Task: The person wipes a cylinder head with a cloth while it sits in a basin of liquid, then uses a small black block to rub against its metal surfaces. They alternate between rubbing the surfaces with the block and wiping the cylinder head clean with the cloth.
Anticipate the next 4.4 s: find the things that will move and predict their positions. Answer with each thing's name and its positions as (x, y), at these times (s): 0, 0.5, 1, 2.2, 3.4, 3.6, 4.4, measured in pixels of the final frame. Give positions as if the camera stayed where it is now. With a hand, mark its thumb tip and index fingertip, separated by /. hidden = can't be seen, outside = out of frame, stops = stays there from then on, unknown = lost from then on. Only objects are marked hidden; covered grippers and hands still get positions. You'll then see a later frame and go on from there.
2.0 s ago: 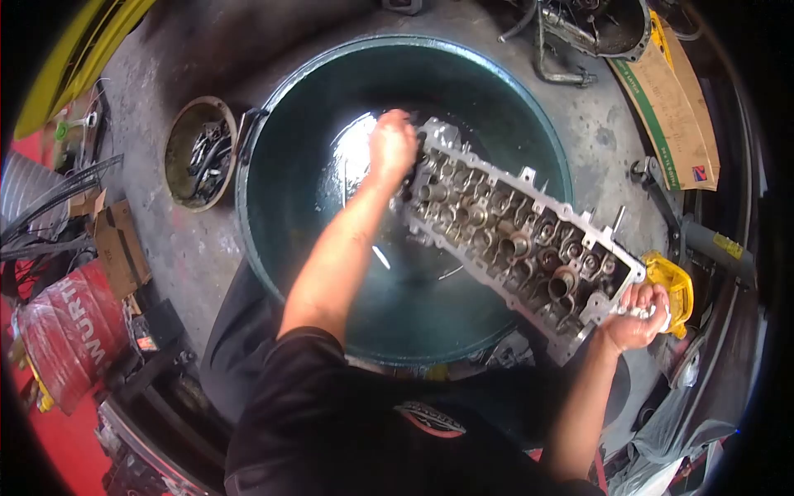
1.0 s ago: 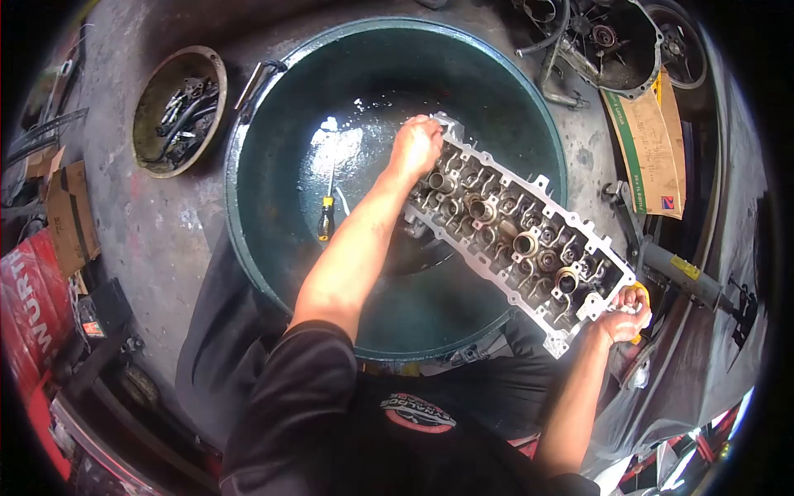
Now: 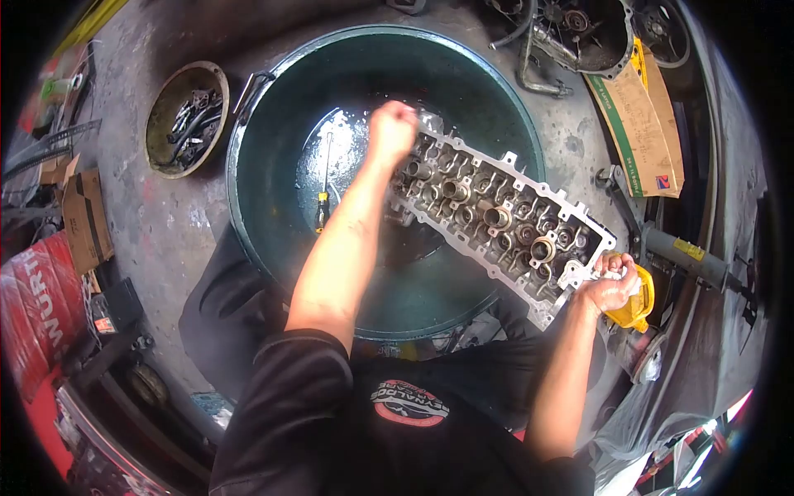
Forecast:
aluminium cylinder head: (494, 215) (465, 196) (473, 202) (466, 201) (463, 199) stops
white cloth: (617, 275) (607, 224) hidden hidden hidden hidden hidden
left hand: (409, 115)/(410, 113) (381, 98)/(381, 95) (426, 125)/(420, 118) (424, 127)/(416, 114) (434, 135)/(438, 99) (420, 130)/(418, 94) (400, 99)/(397, 94)
right hand: (630, 260)/(624, 258) (588, 200)/(599, 195) (456, 155)/(476, 150) stops

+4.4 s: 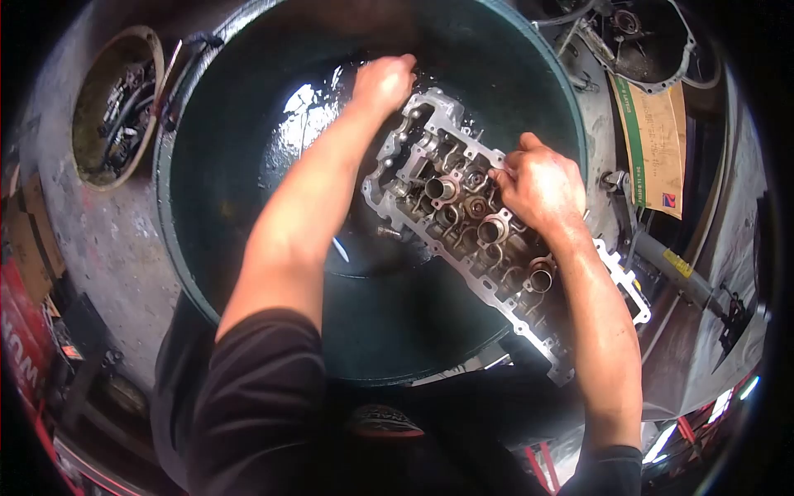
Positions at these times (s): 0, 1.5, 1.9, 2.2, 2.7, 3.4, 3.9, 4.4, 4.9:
aluminium cylinder head: (496, 233) (508, 246) (510, 251) (507, 246) (508, 240) (499, 239) stops
small black block: (412, 74) hidden hidden hidden hidden (392, 66) (416, 117) hidden hidden
left hand: (409, 73)/(405, 65) (434, 133)/(447, 113) (427, 141)/(442, 120) (429, 143)/(448, 120) (433, 154)/(455, 129) (387, 66)/(390, 59) (402, 125)/(409, 116) (379, 138)/(387, 130) (416, 100)/(416, 95)

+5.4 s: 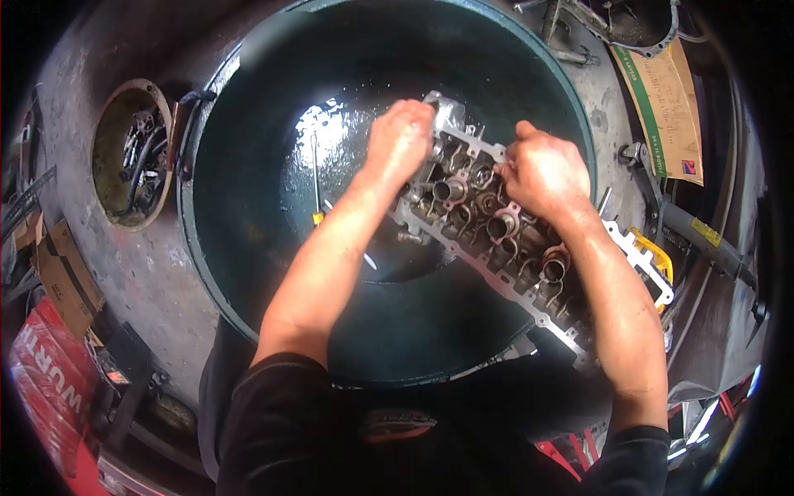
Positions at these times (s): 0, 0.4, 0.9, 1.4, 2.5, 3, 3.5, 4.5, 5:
small black block: hidden hidden (411, 123) (412, 124) (440, 114) hidden hidden hidden hidden
left hand: (421, 125)/(423, 122) (357, 92)/(354, 93) (403, 127)/(405, 115) (400, 137)/(406, 122) (441, 134)/(446, 125) (419, 127)/(421, 121) (393, 121)/(394, 122) (416, 119)/(417, 116) (342, 124)/(341, 113)

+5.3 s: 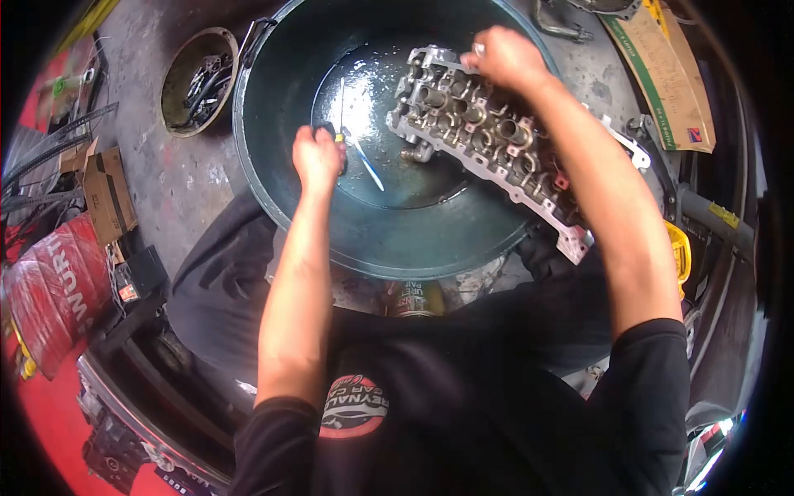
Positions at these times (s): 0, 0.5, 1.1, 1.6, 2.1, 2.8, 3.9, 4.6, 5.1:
aluminium cylinder head: (496, 139) (516, 144) (529, 155) (532, 158) (550, 172) (555, 168) (575, 187) (588, 191) (587, 189)
white cloth: (479, 50) (666, 222) (645, 206) (648, 240) (662, 241) (636, 246) (653, 227) stops
left hand: (322, 130)/(328, 135) (452, 164)/(457, 146) (482, 191)/(494, 165) (501, 206)/(522, 187) (519, 223)/(542, 205) (517, 218)/(539, 199) (557, 253)/(587, 241) (559, 249)/(595, 232) (564, 263)/(596, 255)
right hand: (468, 62)/(484, 54) (745, 257)/(727, 231) (639, 176)/(631, 175) (686, 232)/(667, 232) (699, 238)/(685, 231) (677, 228)/(658, 220) (652, 215)/(650, 211) (650, 213)/(653, 213) (650, 231)/(653, 213)

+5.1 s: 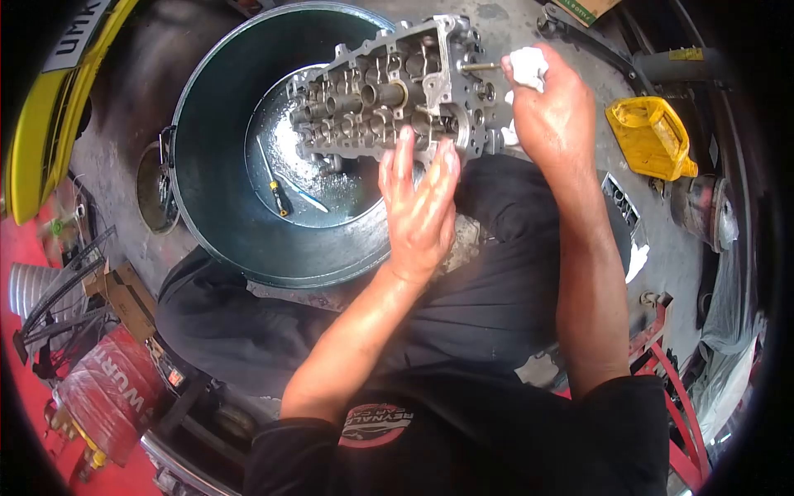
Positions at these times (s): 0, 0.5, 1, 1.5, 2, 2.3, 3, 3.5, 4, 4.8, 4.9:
aluminium cylinder head: (392, 99) (381, 103) (373, 104) (374, 100) (369, 107) (367, 106) (362, 111) stops
white cloth: (526, 72) (530, 70) (534, 71) (537, 74) (536, 77) (543, 71) (544, 79) (550, 79) stops
left hand: (443, 188)/(460, 156) (426, 201)/(435, 172) (432, 205)/(445, 171) (429, 192)/(443, 159) (404, 184)/(409, 150) (376, 181)/(375, 144) (360, 181)/(356, 149) (353, 173)/(347, 141) (353, 175)/(340, 146) (335, 168)/(324, 143) (332, 167)/(322, 147)
right hand: (523, 84)/(516, 64) (524, 75)/(518, 60) (509, 67)/(516, 65) (507, 63)/(518, 66) (504, 62)/(521, 65) (511, 61)/(527, 64) (517, 62)/(524, 75) (522, 65)/(527, 73) (520, 61)/(527, 68) (529, 62)/(534, 71) (528, 63)/(534, 71)

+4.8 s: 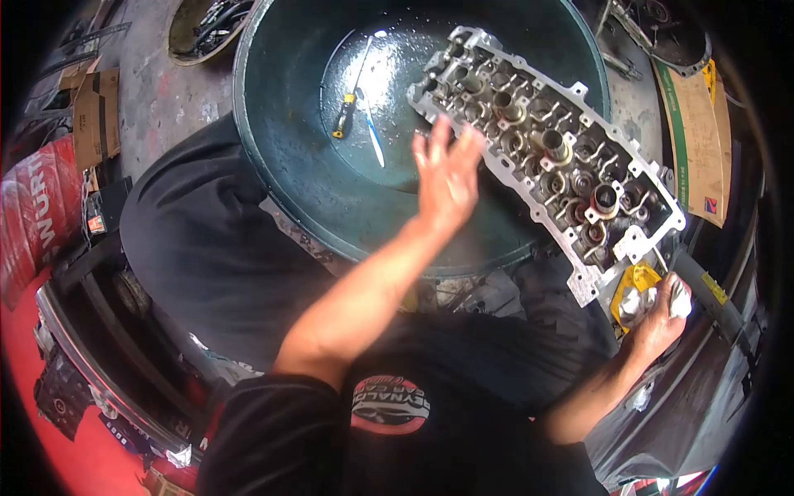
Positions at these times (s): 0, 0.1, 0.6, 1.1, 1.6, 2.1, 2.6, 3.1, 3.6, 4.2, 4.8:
aluminium cylinder head: (543, 154) (543, 154) (542, 152) (544, 151) (543, 150) (543, 151) (545, 151) (543, 155) (559, 164) (581, 192) (599, 215)
left hand: (463, 162)/(480, 135) (456, 155)/(467, 130) (438, 137)/(447, 115) (421, 122)/(428, 98) (424, 120)/(431, 97) (410, 121)/(412, 99) (404, 108)/(409, 90) (422, 130)/(428, 110) (419, 109)/(426, 92) (508, 214)/(530, 187) (555, 277)/(587, 264)

